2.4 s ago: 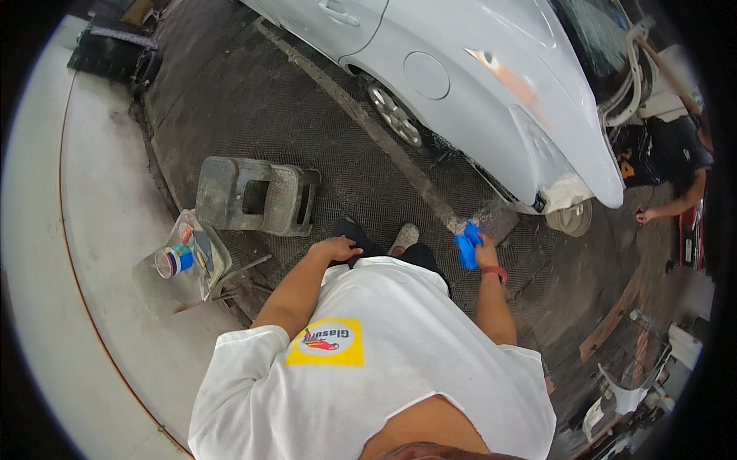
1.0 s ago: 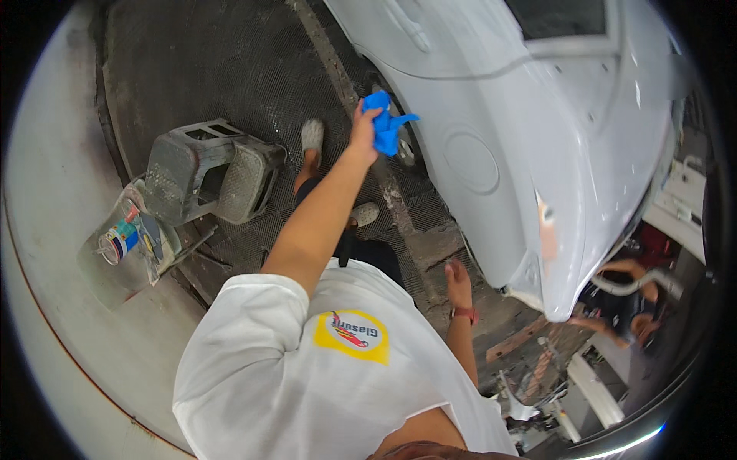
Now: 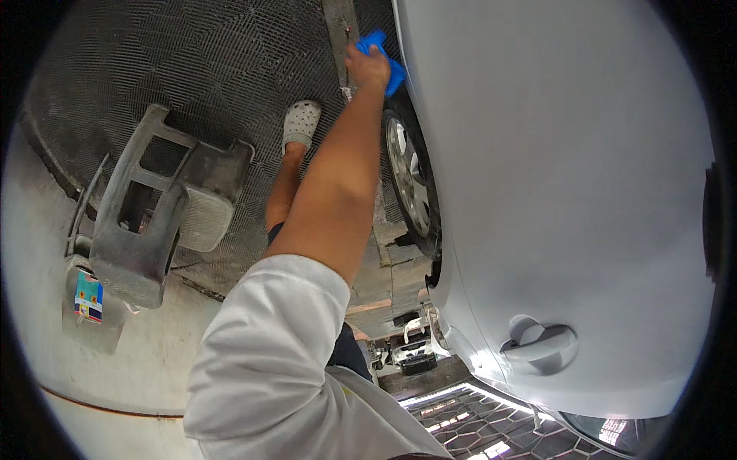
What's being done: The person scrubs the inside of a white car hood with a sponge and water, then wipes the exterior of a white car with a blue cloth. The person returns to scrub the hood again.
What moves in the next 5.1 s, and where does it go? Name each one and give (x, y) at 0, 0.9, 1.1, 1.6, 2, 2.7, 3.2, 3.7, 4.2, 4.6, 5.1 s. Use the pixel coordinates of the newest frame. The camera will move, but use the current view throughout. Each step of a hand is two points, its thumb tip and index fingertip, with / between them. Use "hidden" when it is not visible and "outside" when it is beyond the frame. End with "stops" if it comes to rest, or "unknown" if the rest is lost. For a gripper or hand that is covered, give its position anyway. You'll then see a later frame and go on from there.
blue cloth: (385, 63) (411, 221) (420, 254) (347, 336) (328, 327) (298, 323) (343, 344) (344, 332) (352, 336) (366, 346) (371, 337)
left hand: (377, 48)/(358, 41) (420, 249)/(423, 214) (426, 279)/(438, 251) (353, 358)/(365, 352) (357, 357)/(362, 352) (398, 322)/(402, 313) (406, 331)/(407, 325) (406, 331)/(407, 326) (403, 334)/(405, 330) (407, 337)/(407, 333) (429, 361)/(430, 359)
right hand: (480, 246)/(487, 231) (377, 367)/(380, 364) (325, 366)/(325, 364) (304, 359)/(305, 356) (329, 352)/(328, 349) (311, 331)/(301, 329) (351, 354)/(347, 354) (348, 344)/(343, 342) (355, 350)/(350, 346) (371, 356)/(366, 354) (380, 343)/(374, 341)

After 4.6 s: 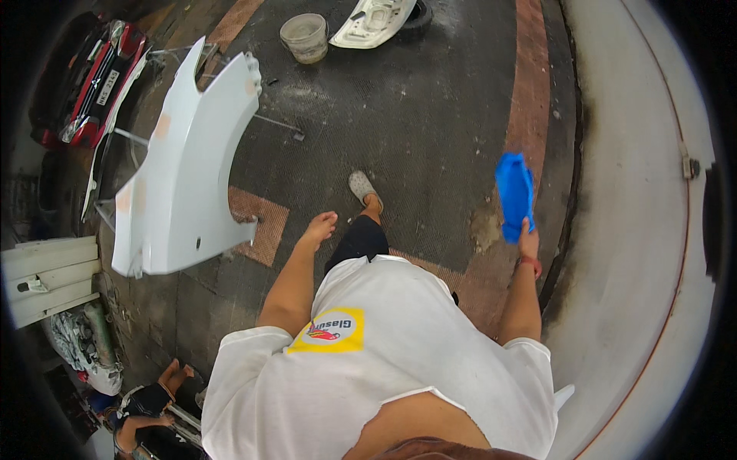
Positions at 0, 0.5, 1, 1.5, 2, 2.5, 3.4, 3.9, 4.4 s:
blue cloth: (514, 195) (467, 217) (440, 54) (410, 46) (287, 64) (294, 17) (289, 15) (319, 18) (319, 18)
translucent plastic bucket: (305, 38) (305, 38) (305, 38) (305, 38) (305, 38) (305, 38) (305, 38) (305, 38) (290, 51)
left hand: (336, 214)/(334, 212) outside unknown
right hand: (525, 215)/(526, 222) (467, 188)/(470, 213) (437, 17)/(443, 31) (397, 21)/(410, 29) (303, 42)/(310, 60) (299, 4)/(296, 17) (287, 11)/(281, 22) (278, 29)/(265, 40) (276, 57)/(270, 65)

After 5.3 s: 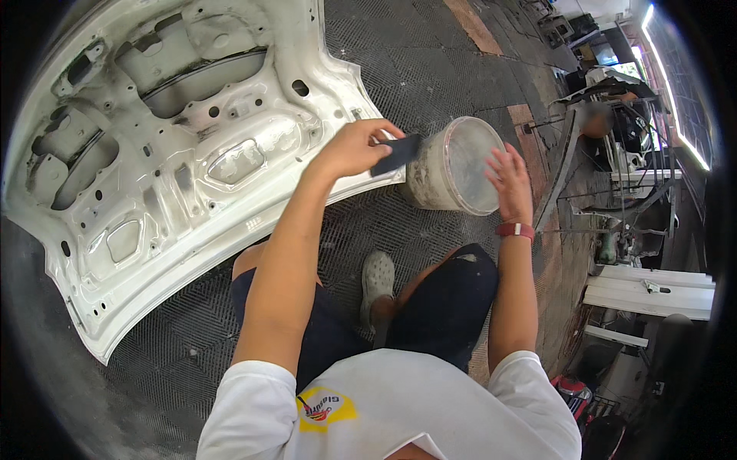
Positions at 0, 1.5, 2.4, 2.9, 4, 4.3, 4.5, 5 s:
dark sanding sponge: (395, 154) (469, 148) (304, 161) (285, 141) (299, 123) (301, 119) (305, 147) (280, 147)
left hand: (389, 152)/(400, 139) (308, 185)/(282, 164) (223, 218)/(195, 204) (241, 217)/(204, 202) stops
right hand: (505, 155)/(505, 146) (469, 133)/(463, 139) (305, 176)/(295, 156) (283, 163)/(275, 140) (305, 142)/(292, 124) (309, 135)/(295, 117) (308, 166)/(295, 147) (282, 170)/(272, 148)

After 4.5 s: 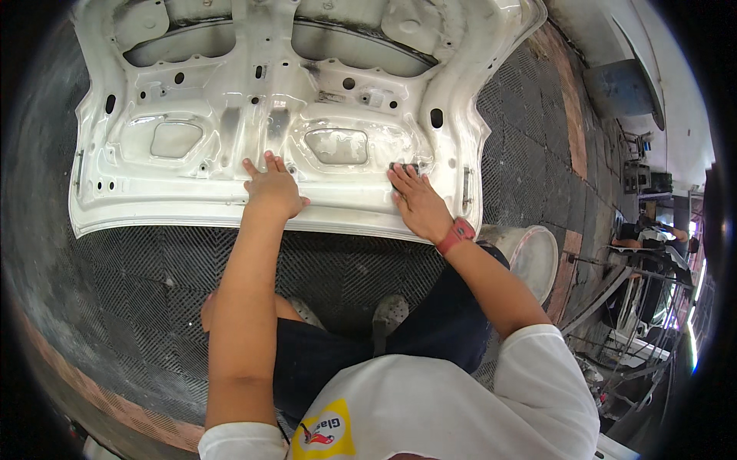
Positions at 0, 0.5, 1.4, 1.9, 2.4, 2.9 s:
dark sanding sponge: (404, 171) (383, 157) (429, 138) (424, 118) (419, 130) (416, 168)
right hand: (397, 191)/(394, 165) (373, 179)/(374, 153) (428, 162)/(423, 135) (428, 144)/(416, 118) (420, 155)/(413, 126) (409, 187)/(409, 162)

